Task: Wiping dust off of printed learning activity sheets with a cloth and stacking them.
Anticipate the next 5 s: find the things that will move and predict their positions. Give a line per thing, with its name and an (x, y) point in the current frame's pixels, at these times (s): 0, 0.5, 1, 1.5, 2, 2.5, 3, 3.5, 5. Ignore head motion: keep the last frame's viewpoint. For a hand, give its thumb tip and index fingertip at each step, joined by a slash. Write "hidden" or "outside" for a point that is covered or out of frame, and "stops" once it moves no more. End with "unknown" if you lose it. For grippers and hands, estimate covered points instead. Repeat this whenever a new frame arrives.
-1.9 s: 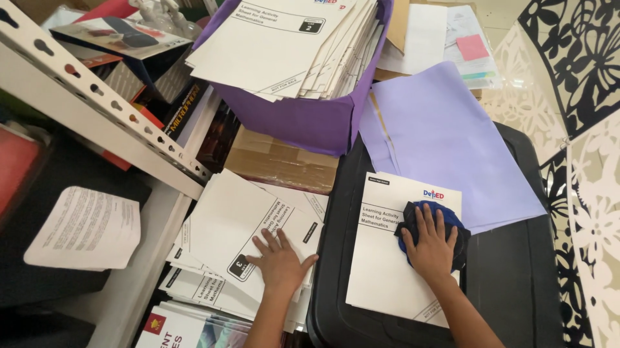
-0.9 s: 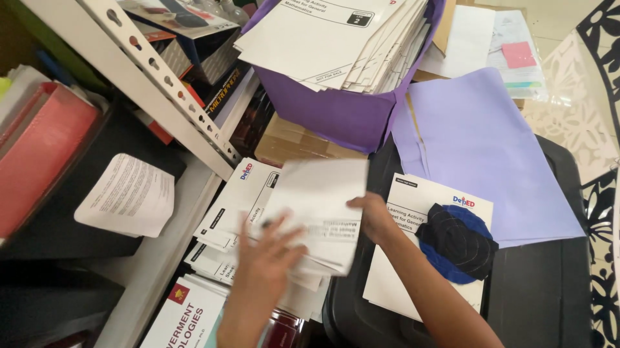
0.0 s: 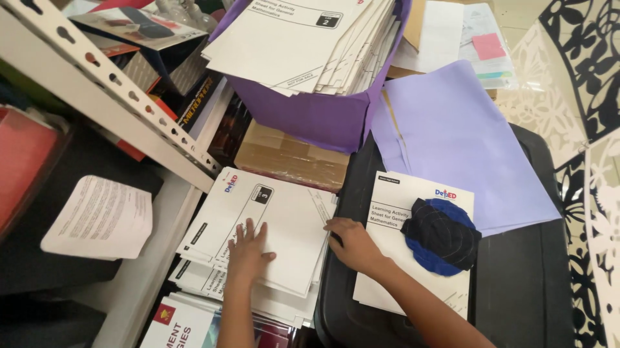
blue and black cloth: (441, 236) (441, 234) (426, 250) (432, 193) (455, 237) (459, 239) (405, 276) (404, 225) (445, 236)
white learning activity booklet: (415, 246) (415, 246) (420, 251) (415, 252) (425, 244) (422, 242) (416, 246) (416, 247) (412, 234)
left hand: (275, 255)/(261, 222) (371, 235)/(364, 219) (381, 241)/(372, 217) (379, 254)/(377, 233) (380, 243)/(385, 222) (390, 248)/(379, 219) (369, 241)/(373, 225) (371, 246)/(375, 226) (360, 233)/(354, 231)
right hand: (330, 240)/(326, 229) (425, 232)/(444, 207) (402, 249)/(418, 224) (404, 192)/(418, 173) (433, 237)/(449, 216) (437, 236)/(456, 217) (380, 289)/(383, 259) (379, 232)/(384, 203) (404, 239)/(427, 209)

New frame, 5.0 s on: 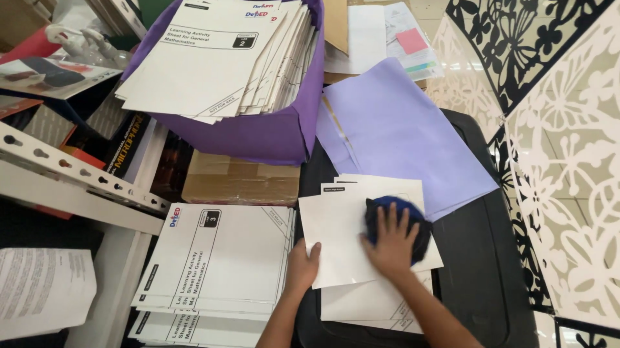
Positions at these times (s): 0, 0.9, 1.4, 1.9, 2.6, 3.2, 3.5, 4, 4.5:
blue and black cloth: (397, 229) (319, 244) (400, 225) (399, 226) (396, 227) (401, 225) (404, 226) (353, 216) (359, 246)
white learning activity booklet: (368, 234) (359, 230) (285, 232) (226, 265) (222, 262) (222, 253) stops
white learning activity booklet: (373, 302) (373, 302) (373, 302) (373, 302) (373, 302) (373, 302) (383, 255) (372, 247) (375, 248)
left hand: (319, 244)/(313, 243) (308, 245)/(311, 240) (221, 252)/(219, 240) (138, 285)/(158, 255) (170, 278)/(149, 272) (332, 249)/(315, 229) (359, 249)/(337, 215) (342, 255)/(331, 233) (334, 254)/(333, 228)
right hand: (363, 240)/(378, 206) (312, 247)/(305, 226) (381, 230)/(389, 207) (381, 234)/(389, 210) (380, 230)/(386, 211) (383, 229)/(391, 209) (386, 228)/(401, 206) (332, 225)/(332, 200) (333, 266)/(338, 234)

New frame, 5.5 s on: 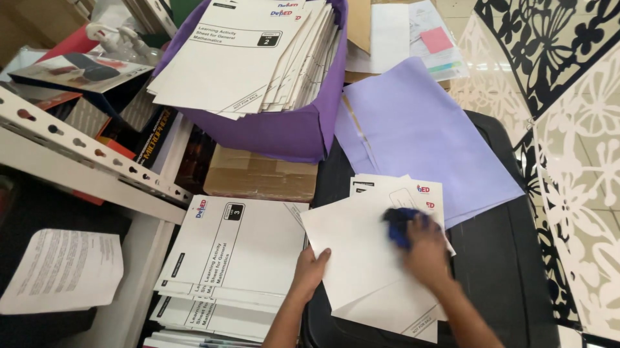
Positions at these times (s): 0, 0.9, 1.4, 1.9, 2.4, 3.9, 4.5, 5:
blue and black cloth: (407, 228) (335, 238) (431, 229) (429, 234) (364, 234) (418, 241) (375, 278) (413, 200)
white learning activity booklet: (373, 244) (383, 243) (337, 231) (257, 248) (241, 253) (240, 246) stops
white learning activity booklet: (395, 311) (395, 311) (395, 311) (395, 311) (395, 311) (395, 311) (395, 252) (393, 252)
left hand: (329, 250)/(328, 241) (323, 259)/(330, 252) (280, 255)/(285, 249) (162, 274)/(184, 254) (180, 276)/(156, 272) (363, 259)/(350, 240) (346, 240)/(355, 226) (358, 262)/(348, 230)
right hand: (401, 250)/(412, 221) (315, 246)/(324, 217) (404, 225)/(420, 206) (400, 234)/(412, 214) (362, 243)/(362, 227) (389, 241)/(401, 217) (353, 294)/(352, 264) (388, 195)/(395, 177)

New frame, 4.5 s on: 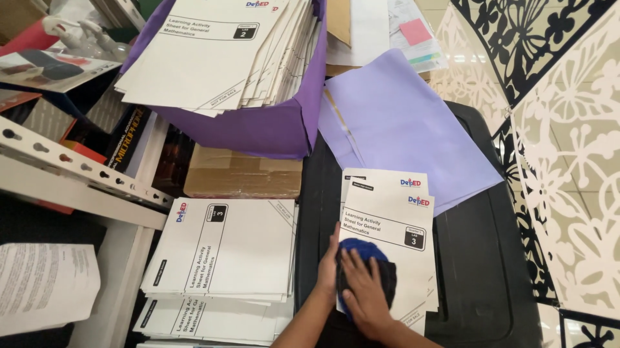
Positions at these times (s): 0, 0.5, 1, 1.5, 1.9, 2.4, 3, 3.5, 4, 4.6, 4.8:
blue and black cloth: (365, 273) (401, 192) (379, 290) (385, 210) (361, 269) (460, 187) (402, 208) (406, 241) (344, 225) (328, 230) (368, 205)
white learning activity booklet: (386, 253) (382, 251) (384, 245) (379, 237) (372, 237) (379, 218) (367, 239) (369, 241) (372, 236) (374, 234) (362, 252)
left hand: (335, 236)/(344, 220) (348, 256)/(336, 224) (342, 245)/(345, 227) (336, 242)/(338, 225) (300, 228)/(327, 212) (325, 243)/(324, 241) (317, 245)/(319, 238) (317, 246)/(308, 227) (315, 247)/(306, 229) (314, 249)/(306, 230) (308, 250)/(303, 232)
right hand: (344, 289)/(342, 259) (376, 188)/(382, 169) (355, 314)/(353, 279) (358, 215)/(369, 191) (377, 288)/(357, 257) (433, 192)/(445, 198) (385, 218)/(390, 186) (381, 247)/(391, 219) (320, 237)/(320, 209) (308, 241)/(308, 212) (341, 210)/(349, 185)

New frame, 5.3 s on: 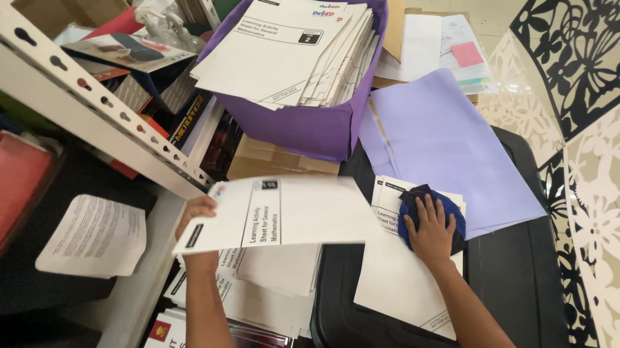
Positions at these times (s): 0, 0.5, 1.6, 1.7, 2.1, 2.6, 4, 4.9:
blue and black cloth: (431, 218) (397, 213) (353, 253) (388, 236) (440, 250) (399, 259) (403, 216) (409, 264)
white learning activity booklet: (281, 215) (258, 218) (253, 240) (265, 238) stops
white learning activity booklet: (407, 266) (407, 266) (407, 266) (407, 266) (407, 266) (418, 256) (410, 260) (410, 256)
left hand: (214, 209)/(214, 214) (220, 240)/(201, 222) (258, 231)/(236, 214) (285, 229)/(274, 215) (387, 254)/(367, 227) (395, 259)/(384, 232) (379, 274)/(367, 230) (363, 248)/(365, 230)
right hand: (406, 218)/(419, 198) (396, 208)/(402, 200) (344, 237)/(348, 219) (384, 222)/(389, 201) (417, 253)/(428, 229) (396, 246)/(389, 227) (379, 218)/(381, 195) (376, 271)/(390, 238)

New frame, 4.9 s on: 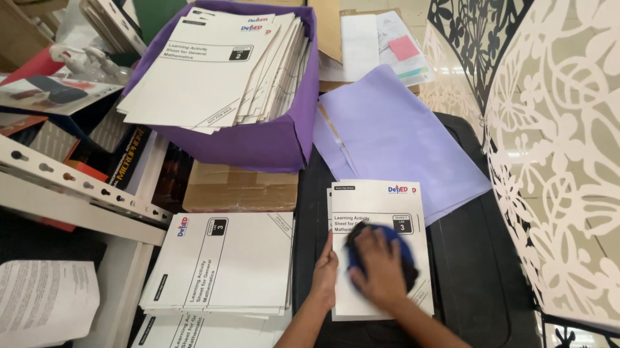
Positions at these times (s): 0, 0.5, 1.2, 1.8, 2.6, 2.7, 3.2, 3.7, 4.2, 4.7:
blue and black cloth: (380, 257) (410, 259) (371, 261) (380, 217) (356, 259) (353, 257) (405, 228) (403, 232) stops
white learning activity booklet: (380, 249) (366, 210) (377, 254) (379, 250) (378, 253) (377, 251) (284, 235) (238, 277) (230, 267) (227, 268)
left hand: (334, 250)/(334, 231) (317, 219)/(336, 210) (325, 255)/(321, 249) (327, 252)/(324, 247) (317, 239)/(321, 252) (315, 241)/(321, 247) (203, 250)/(208, 244) (154, 293)/(167, 279) (219, 273)/(172, 270) (223, 268)/(196, 268)
right hand: (349, 270)/(359, 235) (410, 271)/(404, 258) (341, 277)/(351, 240) (356, 214)/(366, 192) (334, 267)/(340, 235) (328, 271)/(330, 239) (381, 225)/(389, 205) (379, 229)/(388, 209) stops

